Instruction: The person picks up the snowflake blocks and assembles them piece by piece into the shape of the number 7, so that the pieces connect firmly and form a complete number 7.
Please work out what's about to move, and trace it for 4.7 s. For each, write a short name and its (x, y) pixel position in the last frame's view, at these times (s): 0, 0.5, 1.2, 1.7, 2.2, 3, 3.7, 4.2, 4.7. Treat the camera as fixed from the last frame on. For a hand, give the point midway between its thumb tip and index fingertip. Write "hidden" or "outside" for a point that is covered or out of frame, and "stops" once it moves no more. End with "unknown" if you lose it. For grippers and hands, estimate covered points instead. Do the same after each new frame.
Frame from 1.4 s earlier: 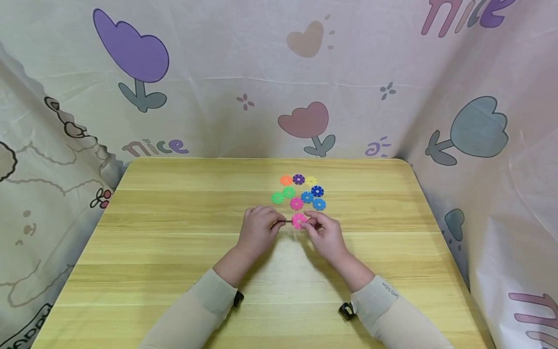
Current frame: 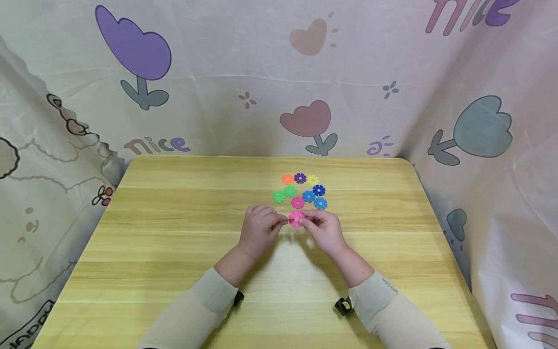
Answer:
purple, white, yellow and brown snowflake block chain: (286, 221) (286, 223) (291, 231) (294, 238) (290, 239) (285, 241) stops
pink snowflake block: (296, 219) (296, 210) (298, 206) (296, 217) (292, 218) (288, 219) stops
right hand: (295, 218) (294, 212) (297, 213) (295, 218) (295, 216) (320, 205) (319, 199) (317, 202) (317, 203)

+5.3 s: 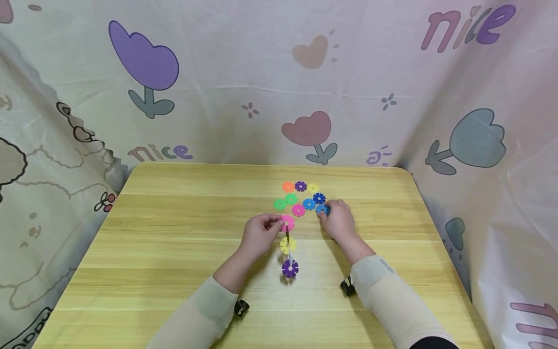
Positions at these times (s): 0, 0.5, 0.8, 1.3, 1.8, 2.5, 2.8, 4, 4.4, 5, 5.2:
purple, white, yellow and brown snowflake block chain: (288, 246) (286, 246) (286, 245) (286, 244) (288, 246) (288, 247) (288, 248) (287, 249) (288, 253) (280, 254) (278, 252)
pink snowflake block: (288, 223) (286, 223) (286, 223) (286, 222) (288, 223) (288, 225) (289, 225) (290, 227) (286, 229) (282, 229) (278, 229)
light blue snowflake block: (323, 209) (324, 211) (320, 216) (309, 220) (307, 221) (303, 225) (302, 225) (300, 228) (298, 229) (294, 230) (291, 229)
left hand: (278, 224) (277, 223) (276, 222) (276, 222) (278, 223) (279, 224) (279, 225) (282, 219) (291, 230) (287, 231) (284, 229)
right hand: (318, 210) (320, 210) (318, 215) (309, 223) (307, 225) (301, 228) (300, 229) (298, 231) stops

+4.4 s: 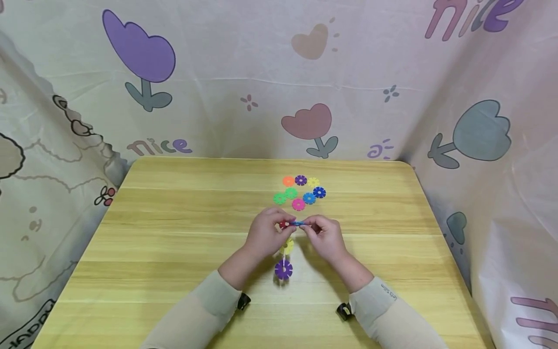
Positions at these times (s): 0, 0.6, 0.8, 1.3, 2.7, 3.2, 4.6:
purple, white, yellow and brown snowflake block chain: (287, 248) (279, 248) (277, 247) stops
right hand: (297, 228) (292, 230) (295, 227) (308, 212) (317, 191) (317, 192) (312, 202)

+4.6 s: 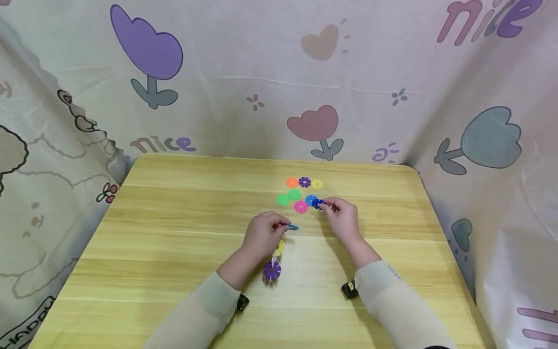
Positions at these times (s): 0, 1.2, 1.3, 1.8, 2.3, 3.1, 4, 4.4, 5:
purple, white, yellow and brown snowflake block chain: (278, 249) (278, 247) (278, 248) (279, 248) (279, 248) (279, 248) (280, 247) (273, 259) (275, 251)
dark blue snowflake block: (318, 204) (306, 220) (305, 221) (304, 223) (303, 225) (301, 225) (299, 224) (298, 225) (294, 225)
right hand: (317, 204) (306, 221) (306, 221) (304, 224) (303, 225) (301, 225) (300, 225) (298, 225) (304, 220)

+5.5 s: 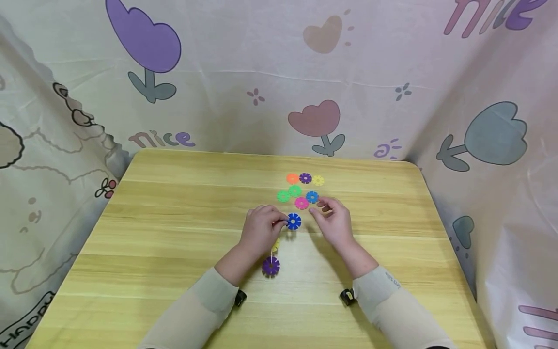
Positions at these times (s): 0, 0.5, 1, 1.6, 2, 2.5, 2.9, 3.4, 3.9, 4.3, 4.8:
right hand: (309, 206) (309, 199) (309, 195) (308, 194) (308, 195) (308, 196) (308, 195) (313, 193) (314, 196) (314, 200) (314, 207)

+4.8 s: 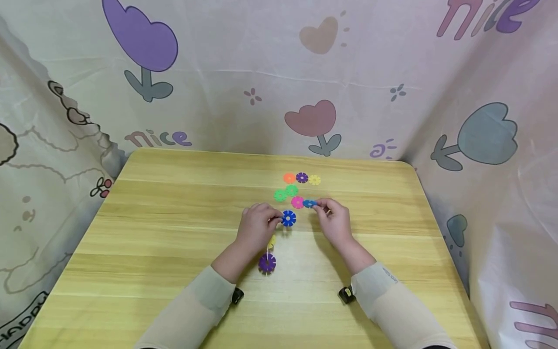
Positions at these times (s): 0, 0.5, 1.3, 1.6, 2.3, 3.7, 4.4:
purple, white, yellow and brown snowflake block chain: (270, 243) (271, 243) (270, 243) (270, 243) (270, 244) (267, 249) (257, 263)
light blue snowflake block: (310, 203) (307, 210) (304, 217) (304, 218) (302, 219) (297, 219) (292, 221)
right hand: (310, 206) (307, 214) (303, 221) (302, 221) (301, 222) (296, 222) (291, 225)

